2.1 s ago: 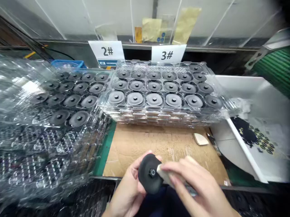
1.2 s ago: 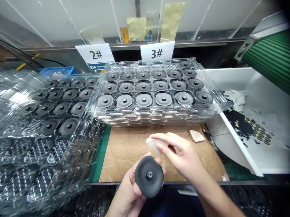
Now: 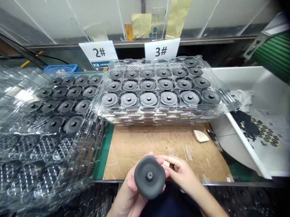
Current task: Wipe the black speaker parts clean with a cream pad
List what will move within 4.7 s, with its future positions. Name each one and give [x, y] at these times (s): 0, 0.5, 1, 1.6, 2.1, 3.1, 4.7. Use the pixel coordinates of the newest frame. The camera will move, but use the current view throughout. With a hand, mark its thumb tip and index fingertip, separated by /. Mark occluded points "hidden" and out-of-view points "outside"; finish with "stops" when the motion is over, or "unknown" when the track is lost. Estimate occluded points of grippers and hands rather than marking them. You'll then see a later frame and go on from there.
black round speaker part: [150, 177] [150, 181] [149, 174] [149, 168] [147, 169] [151, 178] hidden
cream wedge-shaped pad: [166, 165] [167, 165] [145, 180] [154, 163] [167, 153] [152, 152] [141, 165]
right hand: [161, 165]/[155, 160] [160, 165]/[154, 160] [173, 187]/[156, 181] [165, 164]/[154, 159] [166, 157]/[161, 148] [161, 156]/[149, 157] [159, 184]/[143, 176]

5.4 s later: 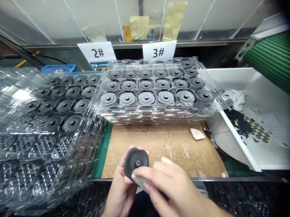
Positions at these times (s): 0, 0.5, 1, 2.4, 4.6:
black round speaker part: [136, 164] [148, 172] [152, 187] [134, 170] [142, 180]
cream wedge-shaped pad: [139, 179] [153, 156] hidden [148, 142] [138, 173]
left hand: [141, 170]/[137, 150] [147, 181]/[144, 154] [147, 174]/[161, 175] [135, 173]/[133, 151] [137, 186]/[147, 159]
right hand: [145, 180]/[132, 173] [165, 175]/[150, 168] [154, 167]/[145, 168] [151, 146]/[141, 146] [156, 183]/[137, 184]

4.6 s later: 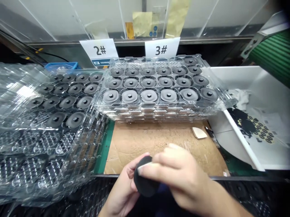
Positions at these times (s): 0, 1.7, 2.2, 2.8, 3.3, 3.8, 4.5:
black round speaker part: [146, 177] [148, 199] outside outside [167, 173] [162, 165] [167, 170]
cream wedge-shaped pad: [142, 170] hidden [166, 147] stops
left hand: [142, 182]/[151, 157] [138, 195]/[150, 167] outside/[150, 208] outside/[159, 206] [173, 189]/[150, 141] [166, 180]/[149, 137] [174, 197]/[153, 139]
right hand: [160, 180]/[142, 181] [148, 187]/[133, 190] [178, 159]/[173, 149] [185, 179]/[175, 174] [175, 180]/[168, 169] [170, 168]/[163, 162] [177, 182]/[173, 173]

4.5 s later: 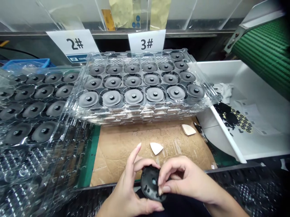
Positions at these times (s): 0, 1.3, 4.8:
black round speaker part: [153, 183] [152, 175] hidden
black round speaker part: outside outside [192, 136]
left hand: [161, 214]/[139, 147] [159, 192]/[140, 148] [124, 156]/[128, 149]
right hand: [164, 195]/[160, 185] [168, 154]/[170, 162] [194, 154]/[185, 119]

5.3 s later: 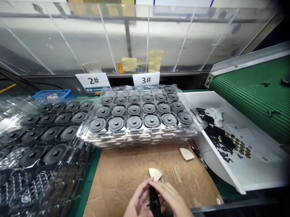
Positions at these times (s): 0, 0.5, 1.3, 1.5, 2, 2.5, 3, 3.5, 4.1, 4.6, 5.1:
black round speaker part: [154, 200] [141, 202] [135, 196] [134, 208] [136, 211] [138, 213] [139, 202] [138, 185] [138, 215] [139, 211] [136, 195]
cream wedge-shaped pad: [155, 174] [155, 174] [126, 200] [130, 197] outside [156, 171] [163, 182] [124, 189] [140, 181] [163, 173] [142, 180]
left hand: [151, 210]/[151, 179] [133, 206]/[139, 181] [128, 206]/[133, 177] [131, 206]/[135, 178] unknown
right hand: [154, 216]/[149, 183] [147, 216]/[145, 177] [139, 207]/[128, 192] [134, 205]/[123, 197] outside [157, 172]/[150, 166] [163, 187]/[157, 176] [137, 210]/[125, 202] [150, 186]/[138, 185] [163, 180]/[157, 171] [151, 181]/[142, 176]

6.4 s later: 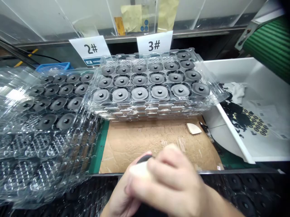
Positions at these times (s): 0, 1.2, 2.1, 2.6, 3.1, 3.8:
black round speaker part: hidden [137, 168] [125, 169] [128, 158] [124, 159] [126, 164]
cream wedge-shaped pad: [140, 171] [133, 149] [118, 158] [154, 151] [156, 157] [123, 181]
right hand: [153, 186]/[139, 183] [142, 151]/[131, 152] [126, 167]/[116, 160] [158, 149]/[153, 143] [156, 156]/[150, 154] [125, 177]/[113, 175]

